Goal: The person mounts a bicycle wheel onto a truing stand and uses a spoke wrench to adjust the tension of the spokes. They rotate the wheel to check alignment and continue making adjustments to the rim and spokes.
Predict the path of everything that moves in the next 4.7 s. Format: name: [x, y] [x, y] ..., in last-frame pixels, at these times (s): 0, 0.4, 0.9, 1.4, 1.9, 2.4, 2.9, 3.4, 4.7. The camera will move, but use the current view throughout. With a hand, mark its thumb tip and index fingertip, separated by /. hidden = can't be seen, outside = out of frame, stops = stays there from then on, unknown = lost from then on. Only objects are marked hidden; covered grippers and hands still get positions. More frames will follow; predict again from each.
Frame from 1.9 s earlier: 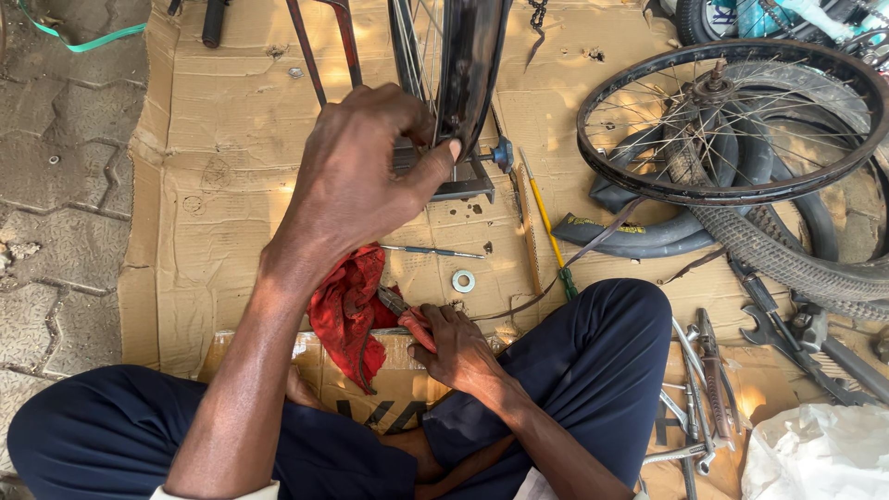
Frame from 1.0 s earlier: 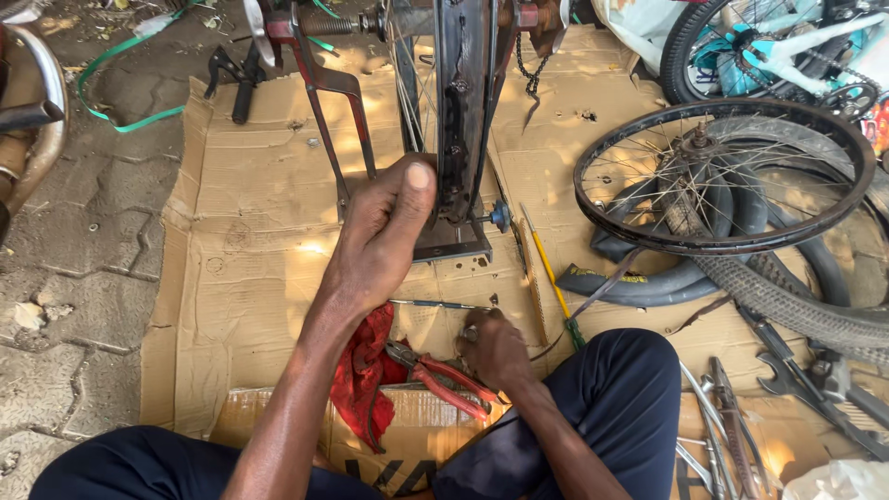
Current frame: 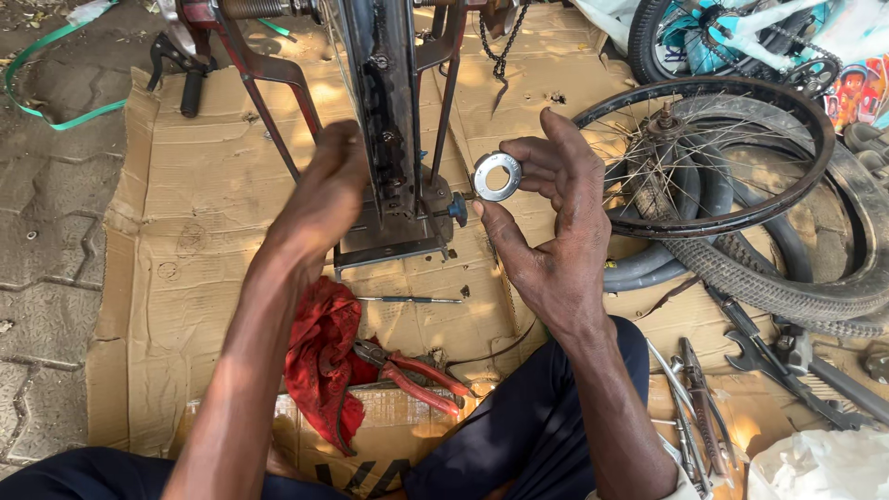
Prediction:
black bicycle wheel without tire: [385, 97] [394, 82] [393, 39] [394, 27] [393, 12] [398, 81] [411, 64] [397, 30] [406, 26]
round silver spoke wrench: [496, 176] [492, 178] hidden hidden hidden hidden hidden outside outside
left hand: [364, 131]/[368, 129] [380, 121]/[380, 126] [360, 129]/[287, 28] [424, 137]/outside [439, 58]/outside outside/[354, 12] outside outside outside
right hand: [481, 206]/[549, 117] [466, 195]/[495, 132] [409, 46]/outside [399, 57]/[381, 27] outside outside outside outside outside

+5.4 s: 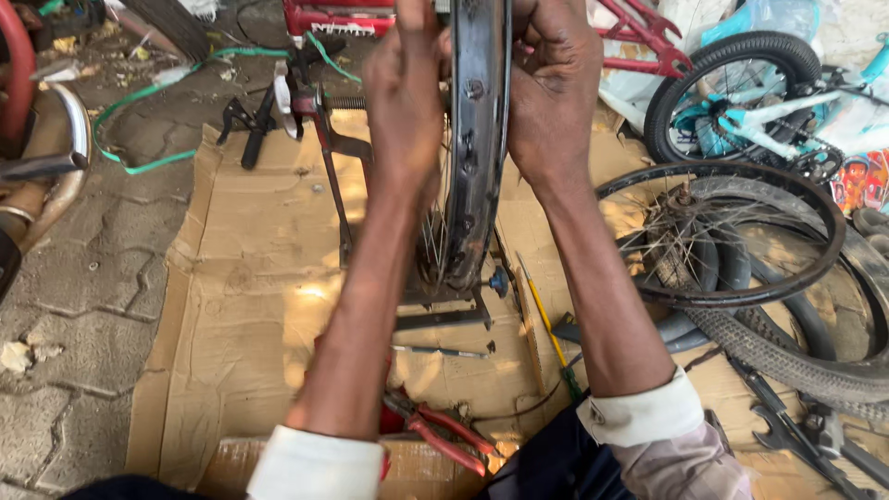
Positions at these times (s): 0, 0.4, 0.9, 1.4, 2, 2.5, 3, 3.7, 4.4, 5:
black bicycle wheel without tire: [472, 132] [466, 120] [477, 116] [475, 128] [468, 108] [478, 108] [468, 110] [475, 123] [475, 133] [476, 123]
round silver spoke wrench: hidden hidden hidden hidden [516, 90] hidden hidden [449, 88] [448, 74] [447, 63]
left hand: outside/[446, 64] [428, 110]/[413, 43] [482, 200]/[436, 90] [486, 196]/[436, 81] [503, 158]/[426, 71] [523, 151]/[444, 62] [513, 148]/[437, 57] [425, 105]/[454, 78] [423, 49]/[490, 84] [401, 57]/[446, 95]
right hand: [459, 51]/[470, 29] [458, 66]/[468, 30] [496, 22]/[487, 36] unknown

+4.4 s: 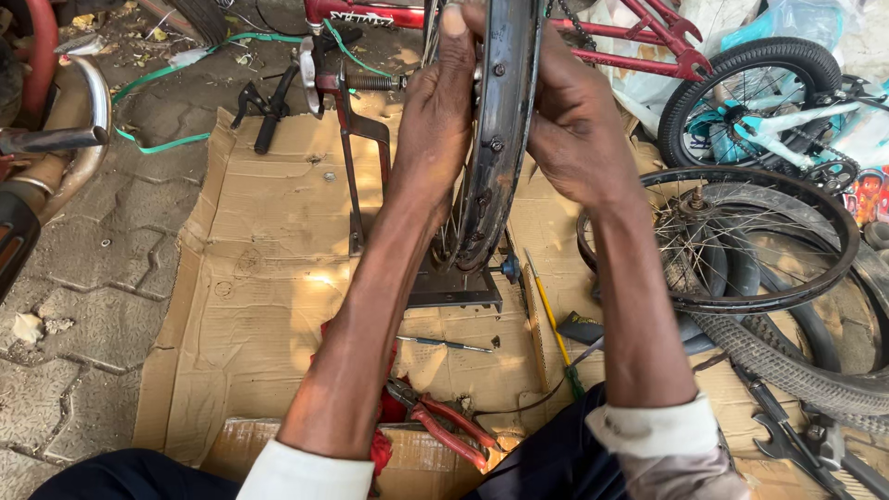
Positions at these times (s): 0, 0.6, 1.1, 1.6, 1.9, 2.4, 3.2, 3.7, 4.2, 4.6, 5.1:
black bicycle wheel without tire: [496, 125] [498, 115] [499, 117] [496, 126] [501, 122] [511, 105] [500, 122] [500, 122] [505, 126] [489, 148] [478, 158]
round silver spoke wrench: [473, 64] [473, 53] [476, 62] [480, 83] [547, 78] [523, 72] [481, 63] [481, 66] [482, 69] hidden hidden
left hand: [451, 37]/[513, 77] [427, 45]/[469, 86] [421, 51]/[476, 83] [456, 93]/[446, 70] [513, 216]/[464, 107] [536, 165]/[483, 46] [448, 64]/[486, 65] [468, 38]/[507, 91] [443, 40]/[479, 71] [457, 56]/[472, 75] [447, 77]/[448, 107]
right hand: [482, 110]/[483, 38] [452, 82]/[488, 43] [453, 84]/[476, 14] [491, 81]/[516, 77] [525, 105]/[549, 68] [505, 91]/[512, 34] [483, 88]/[499, 47] [476, 114]/[501, 26] [455, 95]/[488, 33] [496, 93]/[487, 77] [495, 93]/[493, 83]

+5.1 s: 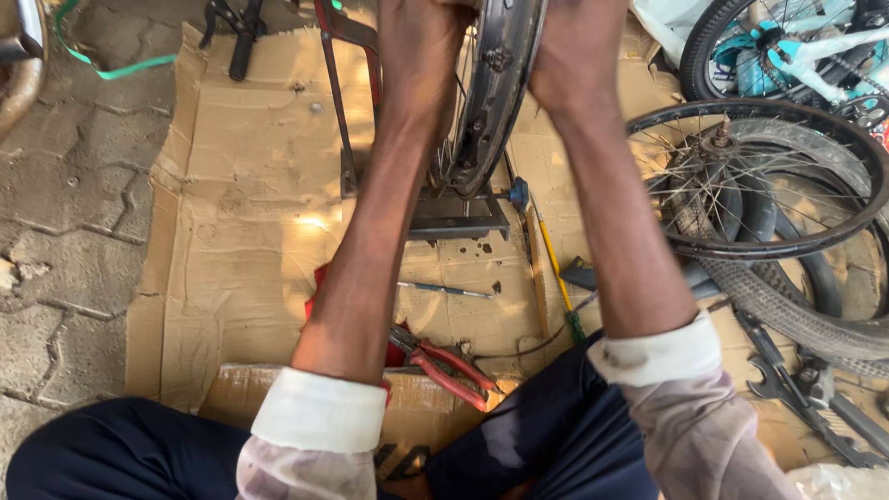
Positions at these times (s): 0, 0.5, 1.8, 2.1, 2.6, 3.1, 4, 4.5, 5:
black bicycle wheel without tire: [490, 83] [503, 73] [523, 41] [510, 45] [507, 47] [512, 44] [508, 48] [498, 57] [503, 19]
left hand: outside/[458, 16] outside outside outside outside outside outside outside [556, 68]/outside
right hand: outside [486, 17]/outside outside [500, 0]/outside outside outside outside outside [536, 11]/outside

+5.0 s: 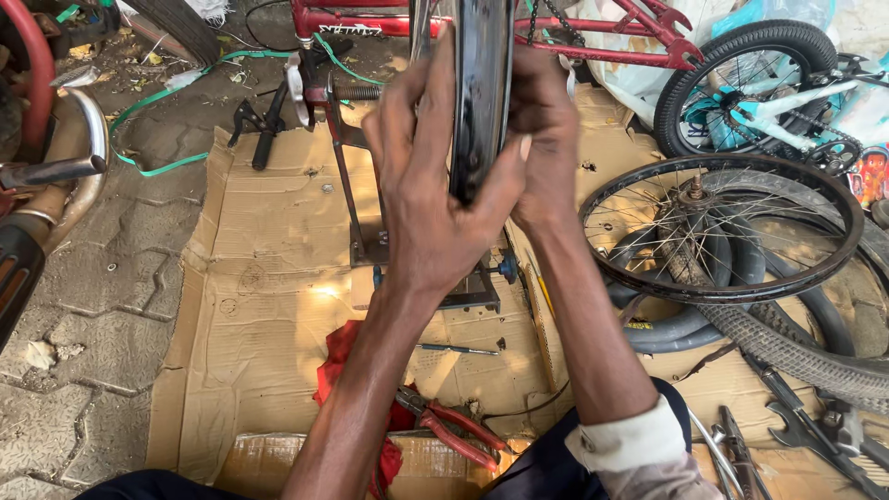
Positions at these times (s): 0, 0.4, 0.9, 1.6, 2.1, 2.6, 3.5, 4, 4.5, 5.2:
black bicycle wheel without tire: [478, 111] [485, 101] [488, 87] [498, 117] [502, 92] [482, 137] [470, 196] [470, 196] [470, 196] [468, 206]
round silver spoke wrench: hidden hidden hidden hidden hidden [583, 180] [476, 337] [515, 326] [555, 314] [540, 250]
red cloth rag: [347, 378] [347, 378] [347, 378] [347, 378] [347, 378] [347, 378] [370, 389] [428, 388] [454, 357] [454, 357]
blue adjustment knob: [507, 268] [507, 268] [507, 268] [507, 268] [507, 268] [507, 268] [507, 268] [507, 268] [507, 268] [489, 259]
left hand: [511, 155]/[443, 66] [515, 144]/[456, 40] [488, 126]/[465, 62] [467, 75]/[504, 122] [554, 142]/[476, 28] [406, 187]/[458, 211] [361, 358]/[345, 337] [430, 373]/[439, 382] [344, 290]/[352, 291] [465, 194]/[450, 197]
right hand: [492, 114]/[502, 81] [480, 129]/[481, 83] [490, 110]/[499, 92] [484, 121]/[477, 55] [503, 90]/[501, 57] [576, 192]/[586, 183] [468, 348]/[470, 343] [432, 379]/[433, 355] [526, 314]/[538, 318] [524, 259]/[523, 253]

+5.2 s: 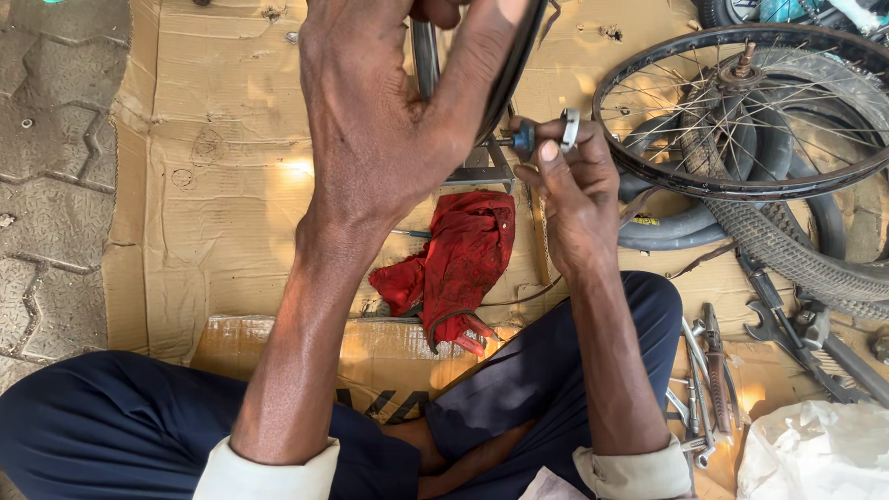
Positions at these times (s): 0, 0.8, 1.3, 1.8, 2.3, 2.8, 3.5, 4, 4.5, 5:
black bicycle wheel without tire: [479, 62] [478, 63] [478, 62] [479, 63] [478, 62] [480, 62] [480, 69] [484, 70] [475, 56] [473, 15]
round silver spoke wrench: [569, 131] [580, 116] [573, 120] [594, 121] [574, 133] [551, 156] [541, 164] [537, 166] [540, 163] [570, 114]
left hand: [507, 27]/[477, 33] [514, 5]/[467, 64] [503, 25]/[461, 65] [510, 27]/[464, 68] [492, 40]/[456, 70] [498, 39]/[453, 81] [499, 37]/[449, 90] [481, 40]/[446, 87] [482, 96]/[475, 83] [428, 68]/[471, 62]
right hand: [548, 140]/[547, 133] [536, 138]/[558, 114] [555, 134]/[555, 122] [538, 152]/[570, 115] [562, 132]/[555, 137] [541, 156]/[535, 163] [531, 162]/[525, 171] [526, 166]/[521, 175] [532, 165]/[523, 173] [551, 140]/[581, 106]

